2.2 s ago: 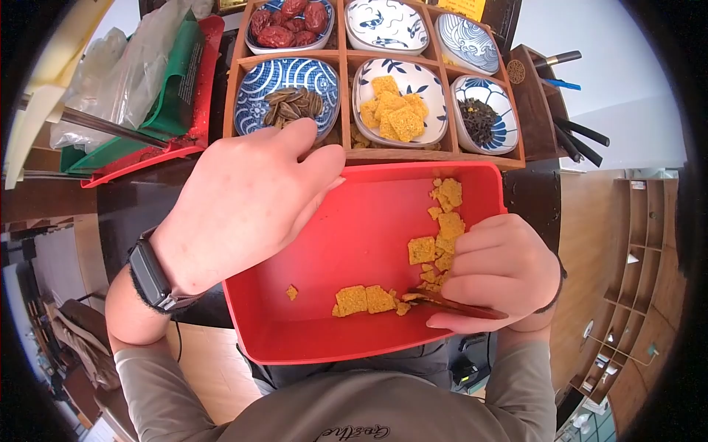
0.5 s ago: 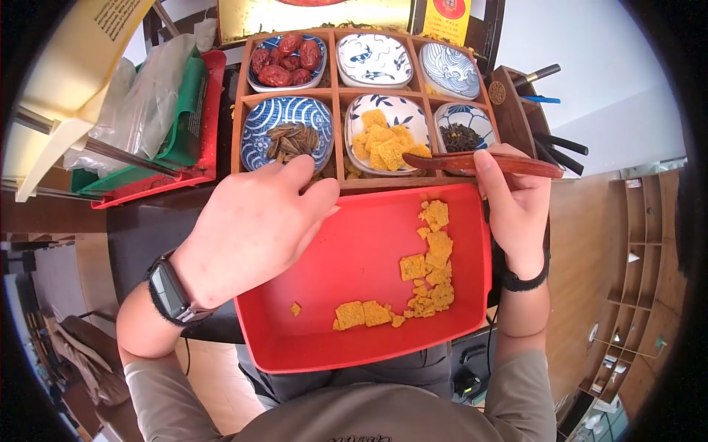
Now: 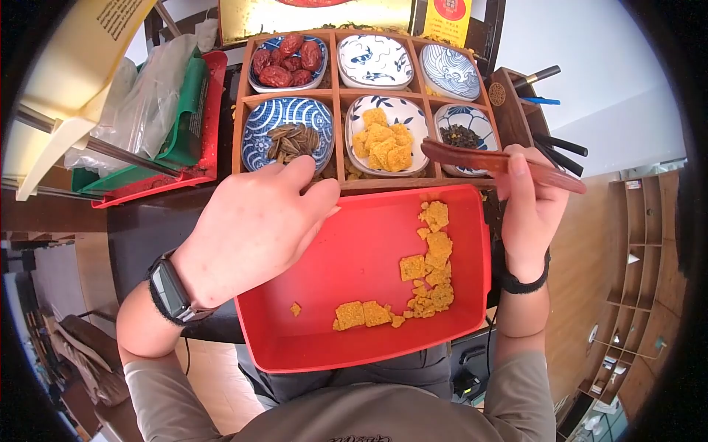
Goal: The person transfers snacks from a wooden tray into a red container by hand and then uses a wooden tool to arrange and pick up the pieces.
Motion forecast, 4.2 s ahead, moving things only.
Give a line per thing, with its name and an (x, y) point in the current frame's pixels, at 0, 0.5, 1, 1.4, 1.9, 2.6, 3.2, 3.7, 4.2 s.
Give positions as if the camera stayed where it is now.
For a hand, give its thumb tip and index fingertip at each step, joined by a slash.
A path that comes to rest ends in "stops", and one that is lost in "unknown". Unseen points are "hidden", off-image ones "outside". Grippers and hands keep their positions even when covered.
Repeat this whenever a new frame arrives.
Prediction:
wooden tongs: (502, 165) (508, 232) (482, 218) (461, 228) (465, 258) (474, 255) (477, 269) (473, 264) (469, 272)
yellow cracker: (435, 215) (435, 215) (435, 215) (433, 218) (431, 275) (428, 279) (437, 294) stops
yellow cracker: (439, 245) (439, 245) (439, 245) (439, 245) (418, 294) (411, 293) stops
right hand: (503, 156)/(495, 169) (477, 227)/(498, 232) (451, 217)/(473, 211) (442, 233)/(449, 220) (455, 264)/(456, 261) (457, 269)/(459, 264) (463, 282)/(466, 278) (468, 274)/(466, 270) (460, 286)/(462, 278)

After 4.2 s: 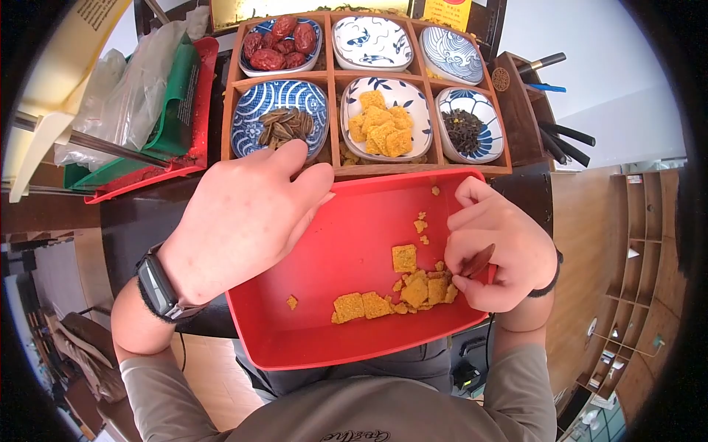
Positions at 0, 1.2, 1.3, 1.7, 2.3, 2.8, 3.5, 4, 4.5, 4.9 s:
wooden tongs: (473, 265) (521, 213) (517, 193) (506, 151) (510, 146) (503, 201) (485, 232) (467, 238) (462, 247) (460, 251)
yellow cracker: (437, 290) (436, 252) (432, 216) (417, 139) (398, 143) stops
right hand: (464, 280)/(466, 272) (529, 201)/(535, 200) (533, 175)/(538, 181) (512, 143)/(514, 141) (513, 139)/(516, 137) (497, 205)/(514, 185) (451, 249)/(466, 243) (438, 265)/(459, 248) (447, 271)/(454, 261) (443, 275)/(455, 261)

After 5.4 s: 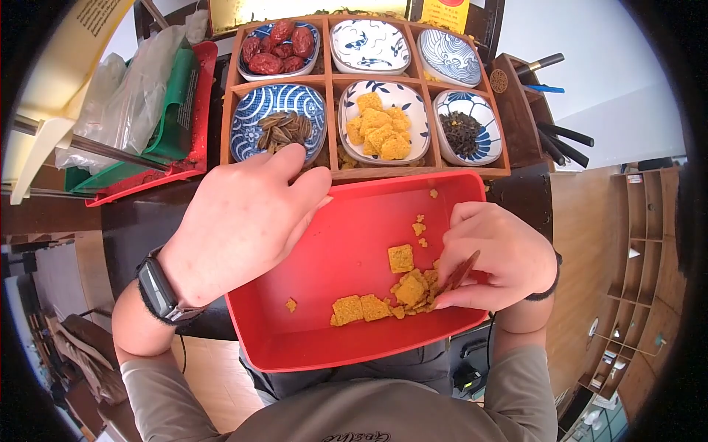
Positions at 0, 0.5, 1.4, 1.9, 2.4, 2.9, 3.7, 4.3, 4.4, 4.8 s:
wooden tongs: (455, 277) (453, 282) (514, 179) (496, 149) (504, 142) (497, 234) (462, 261) (466, 272) (466, 271) (461, 287)
yellow cracker: (410, 291) (410, 291) (410, 291) (410, 291) (410, 291) (410, 291) (410, 291) (410, 302) (410, 302) (406, 309)
yellow cracker: (433, 296) (433, 296) (437, 201) (403, 151) (399, 145) stops
right hand: (435, 309)/(455, 280) (436, 318)/(455, 280) (536, 159)/(526, 167) (503, 138)/(500, 143) (513, 138)/(509, 132) (471, 240)/(485, 233) (441, 268)/(449, 262) (446, 285)/(452, 276) (446, 285)/(452, 276) (443, 297)/(447, 290)

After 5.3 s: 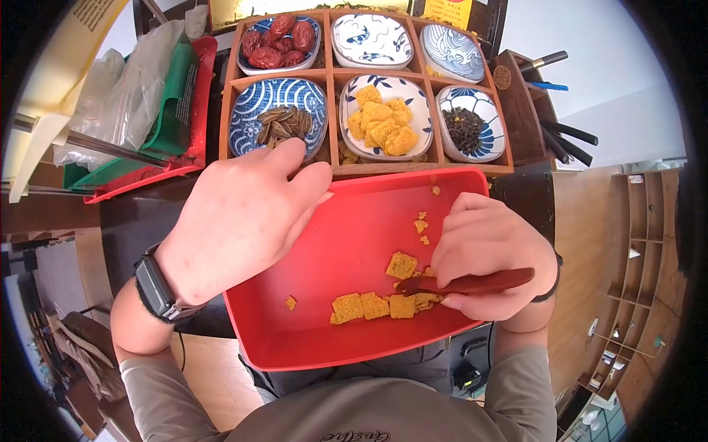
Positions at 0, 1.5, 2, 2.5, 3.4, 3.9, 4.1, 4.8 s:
wooden tongs: (465, 284) (464, 290) (460, 284) (457, 280) (516, 169) (497, 141) (499, 141) (504, 144)
yellow cracker: (402, 306) (402, 303) (400, 302) (397, 299) (427, 167) (409, 126) stops
right hand: (444, 298)/(447, 287) (446, 306)/(448, 294) (435, 309)/(442, 291) (432, 302)/(434, 286) (534, 147)/(523, 145) (489, 139)/(484, 120) (492, 142)/(488, 119) (496, 145)/(495, 120)

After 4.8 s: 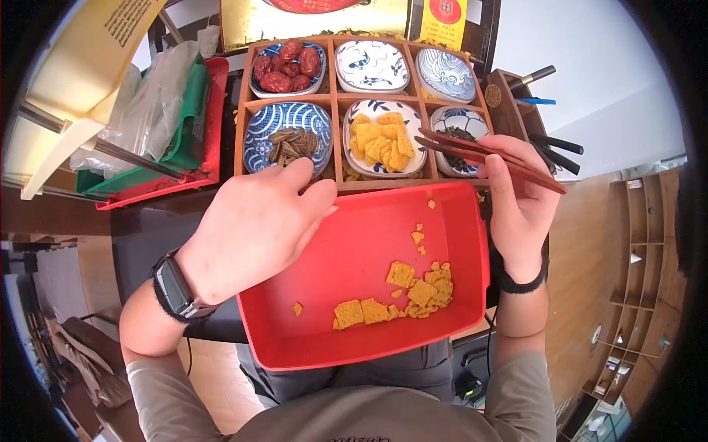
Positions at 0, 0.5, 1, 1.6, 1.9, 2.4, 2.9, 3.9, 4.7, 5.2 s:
wooden tongs: (490, 159) (492, 171) (493, 182) (490, 185) (491, 183) (488, 181) (484, 186) (488, 197) (481, 221) (465, 253)
right hand: (483, 160)/(481, 138) (483, 167)/(482, 151) (485, 180)/(482, 164) (482, 185)/(480, 168) (482, 182)/(479, 166) (483, 180)/(478, 164) (475, 186)/(474, 172) (484, 194)/(482, 180) (460, 222)/(467, 215) (447, 260)/(458, 256)

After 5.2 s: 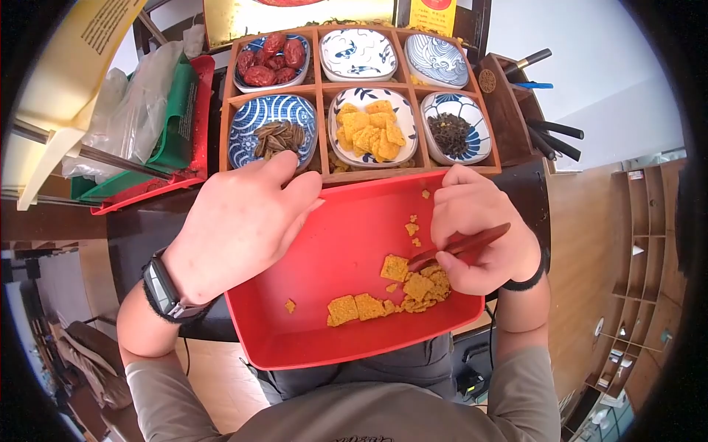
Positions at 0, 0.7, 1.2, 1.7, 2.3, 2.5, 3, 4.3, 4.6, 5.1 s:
wooden tongs: (459, 246) (439, 248) (447, 266) (458, 261) (465, 263) (457, 271) (454, 266) (476, 144) (504, 177) (462, 247)
square yellow cracker: (394, 267) (394, 267) (406, 291) (411, 298) (410, 295) (404, 299) (400, 300) (385, 146) stops
yellow cracker: (417, 286) (417, 286) (424, 295) (428, 297) stops
right hand: (440, 253)/(451, 250) (422, 252)/(431, 247) (437, 278)/(437, 268) (444, 276)/(447, 266) (449, 273)/(454, 269) (440, 282)/(448, 277) (429, 289)/(440, 278) (482, 133)/(475, 133) (527, 154)/(512, 148) (436, 266)/(449, 256)

